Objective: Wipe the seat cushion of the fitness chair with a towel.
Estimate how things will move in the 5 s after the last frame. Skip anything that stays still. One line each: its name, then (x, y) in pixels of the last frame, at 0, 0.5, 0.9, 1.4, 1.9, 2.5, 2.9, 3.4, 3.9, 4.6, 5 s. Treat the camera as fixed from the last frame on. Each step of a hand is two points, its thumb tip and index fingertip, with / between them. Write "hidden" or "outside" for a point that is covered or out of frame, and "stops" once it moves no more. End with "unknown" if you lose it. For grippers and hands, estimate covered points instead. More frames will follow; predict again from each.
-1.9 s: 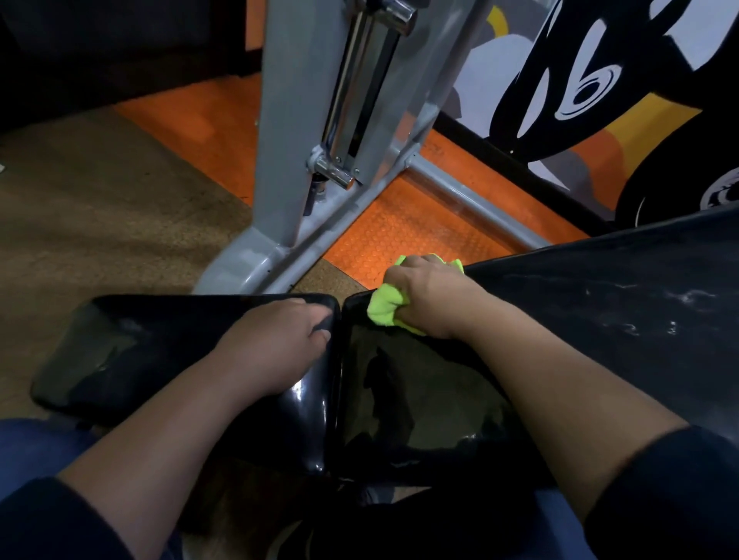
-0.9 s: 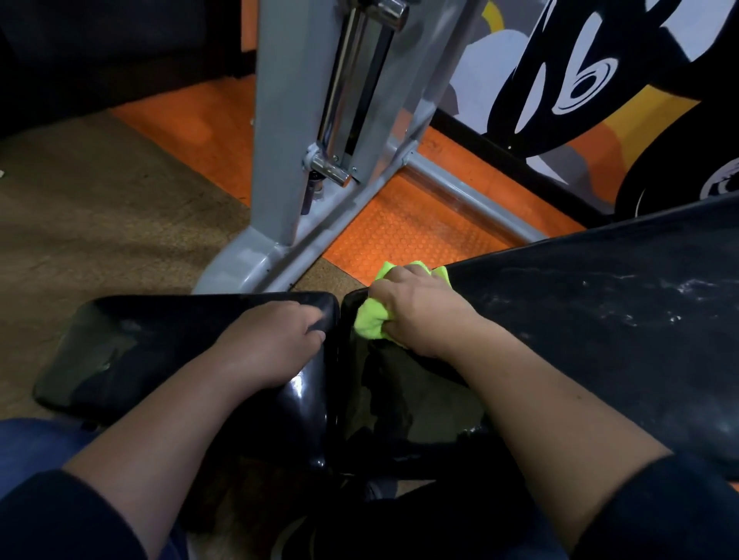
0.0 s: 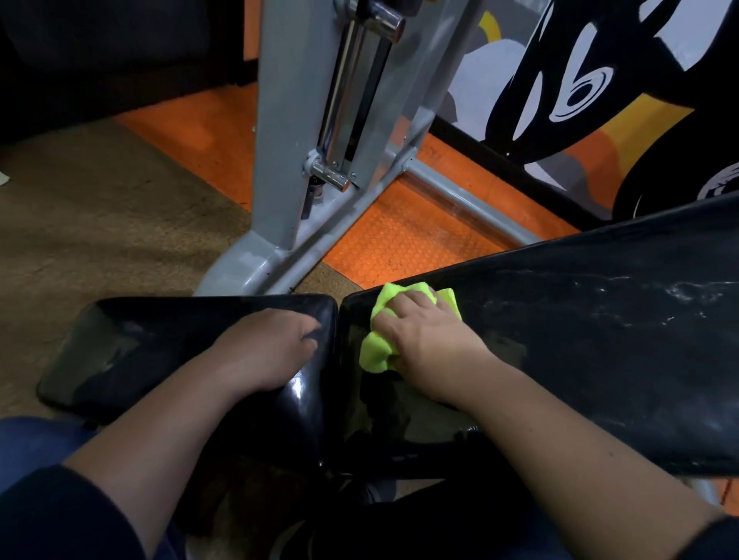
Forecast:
neon yellow-green towel: (401, 322) (410, 337) (410, 373) (408, 394) (417, 395) (416, 431) (411, 450) (382, 410) (383, 396) (385, 349) (387, 316)
left hand: (312, 338)/(306, 347) (309, 339)/(306, 345) (311, 342)/(323, 329) (312, 342)/(325, 335) (312, 344)/(321, 342) (309, 345)/(308, 348) (305, 353)/(297, 364) (302, 359)/(310, 357) (300, 359)/(299, 365) (302, 354)/(291, 367) (307, 348)/(314, 353)
right hand: (395, 358)/(375, 328) (402, 372)/(377, 342) (405, 415)/(384, 386) (406, 441)/(381, 415) (416, 447)/(388, 422) (416, 478)/(394, 459) (413, 495)/(391, 478) (385, 481)/(361, 445) (387, 463)/(360, 421) (376, 381)/(355, 350) (375, 347)/(363, 316)

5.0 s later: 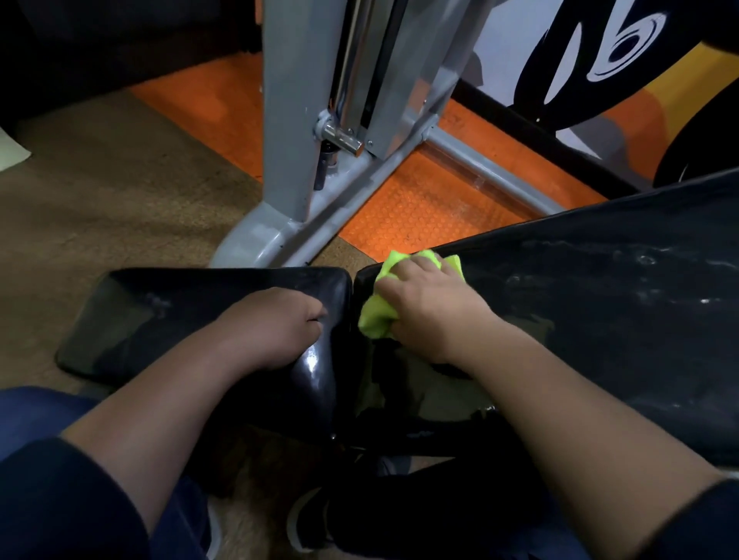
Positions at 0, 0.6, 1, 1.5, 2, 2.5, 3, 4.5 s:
neon yellow-green towel: (402, 289) (393, 269) (377, 270) (364, 269) (362, 282) (366, 310) (368, 337) (322, 391)
left hand: (317, 321)/(325, 326) (319, 323)/(319, 327) (323, 315)/(325, 321) (323, 318)/(319, 330) (314, 320)/(303, 331) (313, 320)/(296, 329) (307, 322)/(294, 334) (291, 329)/(272, 340)
right hand: (389, 321)/(376, 289) (388, 289)/(377, 263) (369, 289)/(361, 264) (360, 278)/(356, 255) (360, 305)/(344, 278) (360, 342)/(341, 315) (359, 379)/(337, 347) (320, 440)/(306, 399)

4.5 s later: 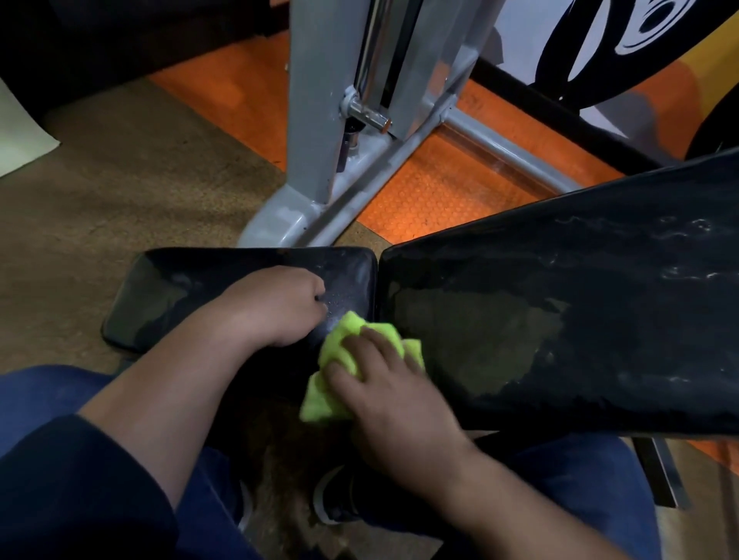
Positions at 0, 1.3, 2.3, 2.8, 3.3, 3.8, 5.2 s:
neon yellow-green towel: (354, 364) (330, 325) (336, 297) (331, 267) (331, 256) (329, 258) (311, 255)
left hand: (323, 305)/(305, 315) (274, 300)/(247, 314) (275, 290)/(248, 305) (276, 278)/(248, 294) (280, 273)/(253, 289) (276, 269)/(251, 285) (256, 277)/(238, 289)
right hand: (354, 410)/(339, 371) (327, 362)/(322, 315) (334, 326)/(328, 280) (329, 296)/(321, 258) (336, 278)/(331, 250) (340, 278)/(333, 253) (301, 281)/(294, 255)

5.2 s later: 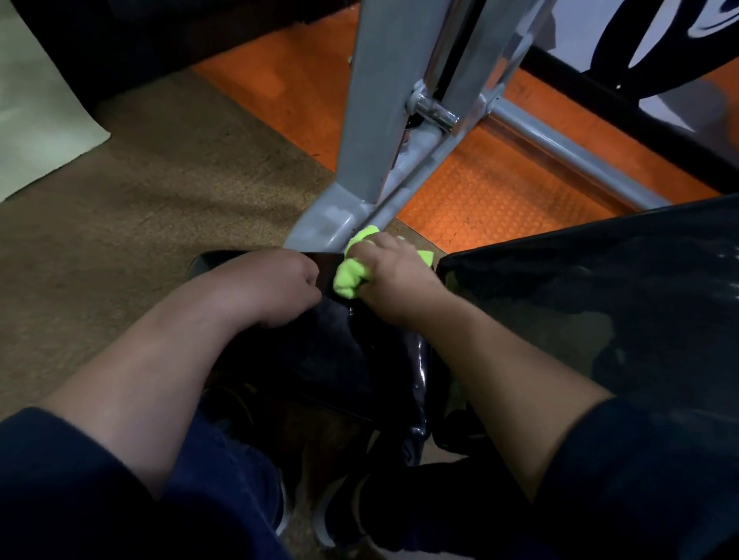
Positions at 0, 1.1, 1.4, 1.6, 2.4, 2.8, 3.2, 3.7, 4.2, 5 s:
neon yellow-green towel: (369, 262) (362, 312) (364, 324) (372, 327) (387, 350) (376, 356) (378, 388) (364, 377) (360, 389) (345, 347)
left hand: (318, 287)/(301, 300) (303, 291)/(287, 305) (301, 292)/(286, 307) (297, 294)/(281, 310) (305, 292)/(291, 305) (306, 291)/(295, 305) (300, 294)/(290, 308) (296, 295)/(288, 311) (293, 297)/(285, 312) (300, 293)/(289, 308)
right hand: (359, 290)/(351, 262) (363, 356)/(337, 314) (369, 372)/(339, 328) (380, 372)/(350, 327) (398, 398)/(366, 350) (377, 414)/(352, 359) (384, 445)/(354, 400) (363, 426)/(342, 390) (367, 424)/(341, 400) (350, 391)/(323, 355)

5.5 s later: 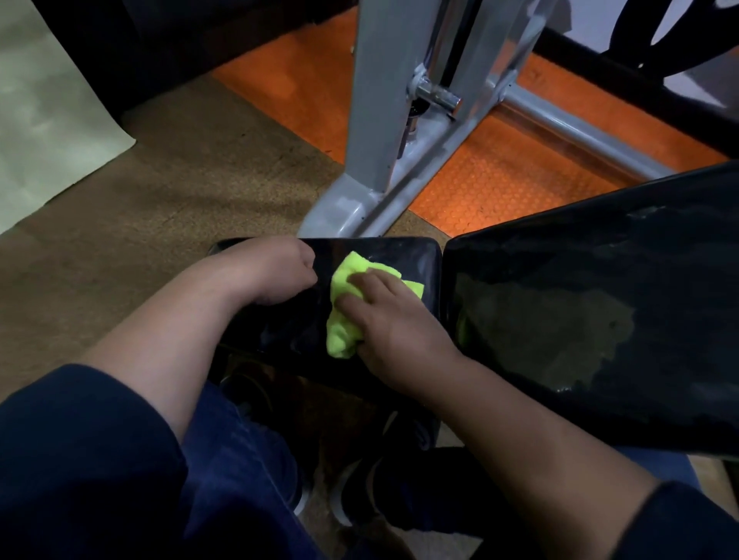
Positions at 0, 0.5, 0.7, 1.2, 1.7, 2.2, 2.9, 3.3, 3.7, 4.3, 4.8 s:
neon yellow-green towel: (364, 299) (364, 299) (353, 300) (352, 269) (360, 270) (340, 245) (324, 242) (323, 260) (338, 256) (341, 270) (331, 302)
left hand: (311, 272)/(302, 285) (309, 273)/(297, 286) (310, 275)/(297, 287) (308, 270)/(295, 282) (299, 267)/(288, 278) (294, 272)/(283, 283) (285, 277)/(272, 289) (287, 274)/(274, 287) (284, 276)/(271, 289) (282, 275)/(272, 290) (276, 274)/(269, 288)
right hand: (364, 344)/(340, 305) (365, 343)/(342, 297) (353, 344)/(325, 301) (350, 298)/(329, 264) (367, 300)/(342, 268) (344, 267)/(329, 241) (321, 268)/(312, 250) (332, 295)/(313, 268) (343, 285)/(325, 259) (342, 303)/(324, 271) (340, 345)/(317, 314)

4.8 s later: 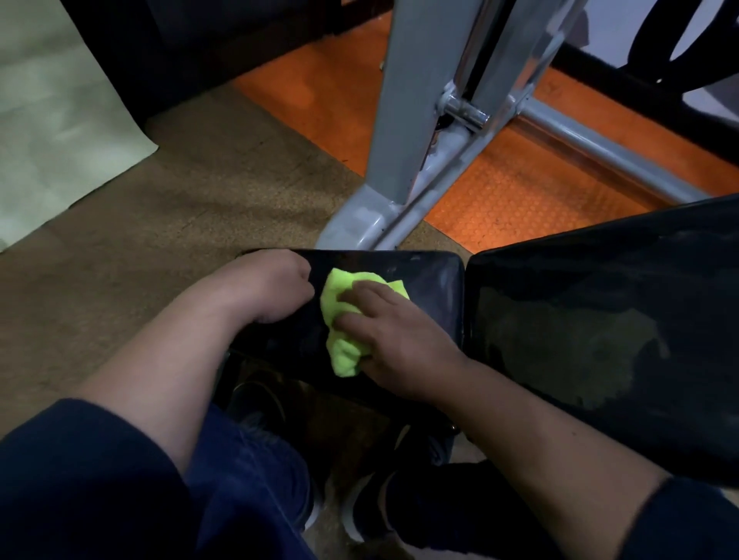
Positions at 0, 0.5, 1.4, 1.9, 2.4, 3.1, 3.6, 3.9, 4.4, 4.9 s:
neon yellow-green towel: (356, 315) (340, 341) (324, 376) (326, 338) (323, 331) (320, 281) (308, 272) (307, 267) (299, 250) (294, 255)
left hand: (302, 286)/(296, 300) (300, 288)/(296, 304) (297, 291)/(294, 304) (294, 283)/(292, 297) (271, 283)/(272, 292) (259, 292)/(254, 296) (259, 291)/(257, 293) (257, 286)/(256, 288) (256, 281)/(256, 284) (248, 277)/(246, 284)
right hand: (364, 360)/(342, 327) (344, 392)/(323, 353) (325, 425)/(307, 410) (327, 379)/(308, 357) (334, 376)/(306, 343) (326, 312)/(305, 283) (311, 297)/(293, 270) (312, 291)/(293, 267) (299, 262)/(287, 249) (299, 270)/(282, 253)

